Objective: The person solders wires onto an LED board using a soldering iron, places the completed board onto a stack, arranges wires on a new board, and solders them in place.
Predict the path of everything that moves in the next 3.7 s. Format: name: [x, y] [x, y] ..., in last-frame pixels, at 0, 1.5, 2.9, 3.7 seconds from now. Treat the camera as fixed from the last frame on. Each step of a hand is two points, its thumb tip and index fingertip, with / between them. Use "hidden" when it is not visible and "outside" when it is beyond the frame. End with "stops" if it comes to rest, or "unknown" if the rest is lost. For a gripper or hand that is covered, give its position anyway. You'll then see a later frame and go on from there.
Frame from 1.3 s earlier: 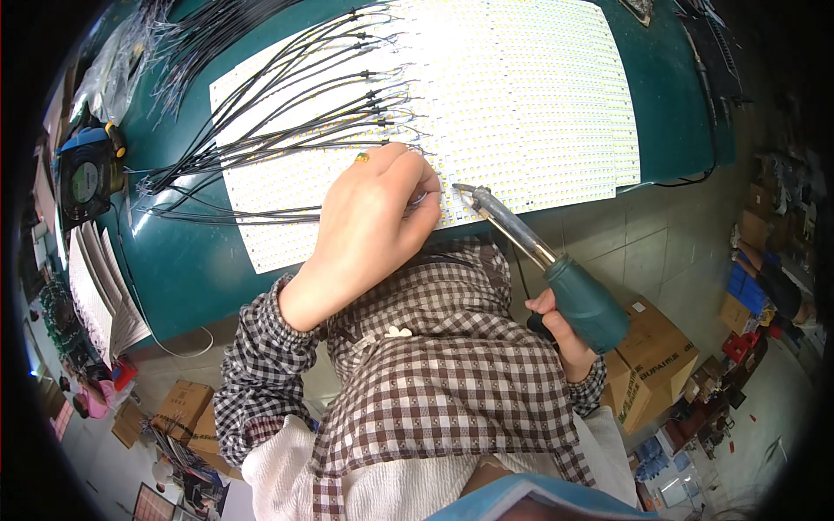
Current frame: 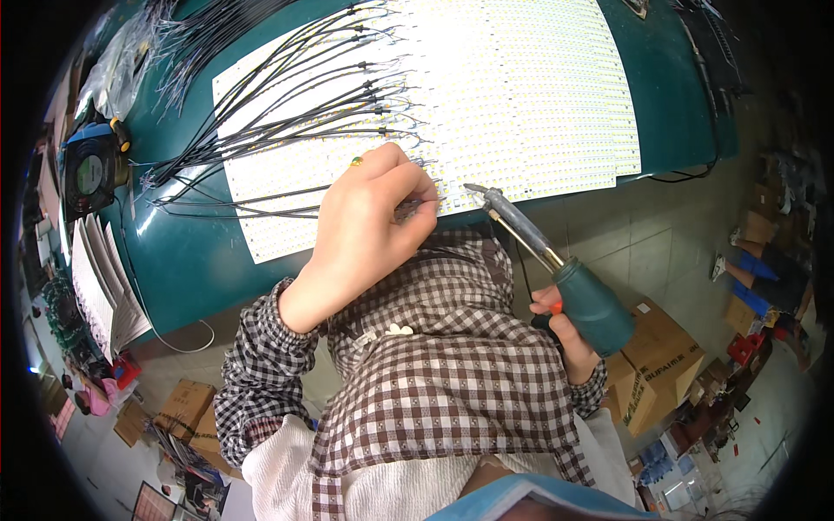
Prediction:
green soldering gun: [577, 289] [573, 288] [667, 131] [665, 130]
white LED board with soldered wires: [437, 107] [437, 107] [431, 111] [438, 126]
left hand: [422, 203]/[420, 201] [423, 200]/[419, 197] [270, 178]/[232, 141] [277, 230]/[258, 197]
right hand: [535, 318]/[557, 268] [526, 322]/[550, 273] [682, 156]/[647, 126] [681, 146]/[649, 114]

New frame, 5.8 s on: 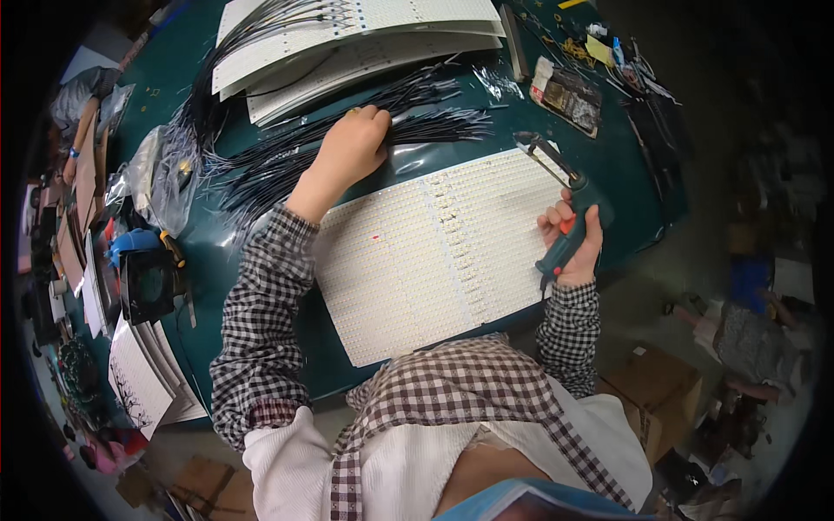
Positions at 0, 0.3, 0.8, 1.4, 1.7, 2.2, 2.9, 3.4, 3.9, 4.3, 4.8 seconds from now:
green soldering gun: [581, 195] [587, 200] [585, 204] [583, 200] [584, 197] [589, 202] [618, 217] [610, 206] [609, 213] [600, 211] [575, 225]
bunch of black wires: [349, 135] [351, 137] [355, 119] [350, 131] [349, 134] [399, 282] [394, 284] [385, 279] stops
single black wire: hidden hidden hidden hidden hidden hidden hidden [332, 257] [333, 241] [331, 224] [333, 223]
left hand: [381, 146]/[388, 126] [376, 138]/[372, 127] [376, 124]/[373, 109] [360, 130]/[360, 119] [376, 133]/[361, 130] [417, 286]/[414, 268] [410, 263]/[408, 254] [392, 246]/[389, 237] [416, 224]/[409, 217] [421, 195]/[416, 188] [429, 198]/[423, 193]
right hand: [598, 207]/[560, 192] [603, 214]/[563, 197] [602, 219]/[560, 202] [600, 217]/[561, 197] [601, 216]/[562, 195] [606, 217]/[566, 194] [635, 243]/[597, 213] [622, 230]/[588, 202] [617, 235]/[587, 204] [595, 232]/[576, 205] [561, 256]/[552, 232]

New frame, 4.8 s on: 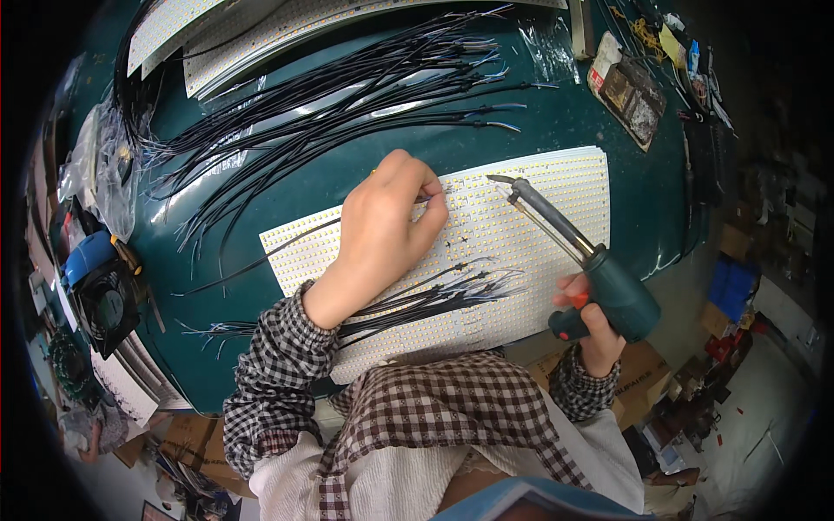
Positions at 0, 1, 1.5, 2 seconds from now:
green soldering gun: [607, 274] [568, 278] stops
right hand: [584, 312]/[578, 266] [531, 312]/[552, 265] unknown

